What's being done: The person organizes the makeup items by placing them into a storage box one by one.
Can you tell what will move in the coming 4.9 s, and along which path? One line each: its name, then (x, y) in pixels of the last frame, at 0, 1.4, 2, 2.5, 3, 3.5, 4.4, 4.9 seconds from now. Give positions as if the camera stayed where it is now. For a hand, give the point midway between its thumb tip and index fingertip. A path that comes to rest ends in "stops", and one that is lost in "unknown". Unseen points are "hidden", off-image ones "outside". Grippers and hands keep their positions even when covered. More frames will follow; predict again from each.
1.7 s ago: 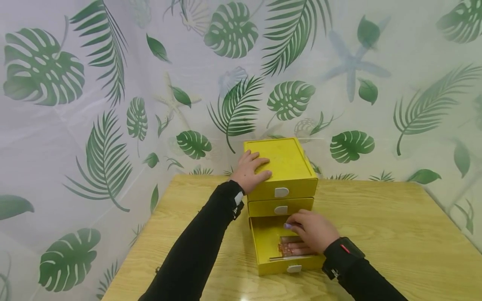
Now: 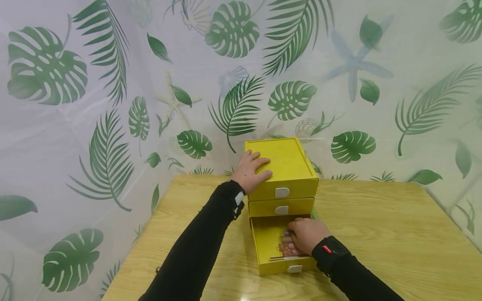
green makeup tube: (314, 216) (314, 216) (314, 216) (317, 221) (320, 224) (321, 230) (314, 222) (294, 223)
right hand: (293, 226) (325, 215) (317, 214) (319, 217) (323, 222) (322, 222) (313, 216) (296, 218)

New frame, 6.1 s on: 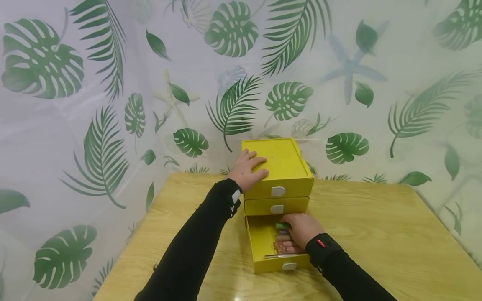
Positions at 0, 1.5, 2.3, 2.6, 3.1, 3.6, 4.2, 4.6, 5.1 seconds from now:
right hand: (286, 219) (289, 220) (288, 222) (286, 221) (285, 222) (287, 228) (293, 248) (292, 252) (284, 242)

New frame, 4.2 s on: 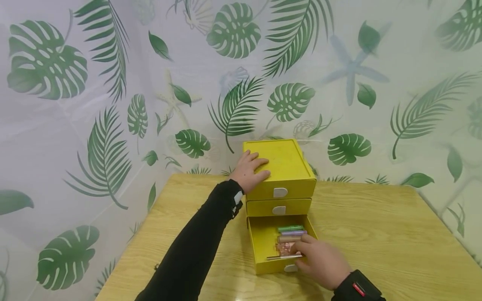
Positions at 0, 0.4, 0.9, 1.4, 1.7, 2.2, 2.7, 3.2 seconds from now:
yellow drawer with white pull tab: (285, 248) (285, 248) (282, 241) (280, 239) (281, 238) (279, 234) (278, 230) hidden
right hand: (295, 250) (294, 253) (286, 244) (285, 238) (287, 236) (287, 229) (286, 222) unknown

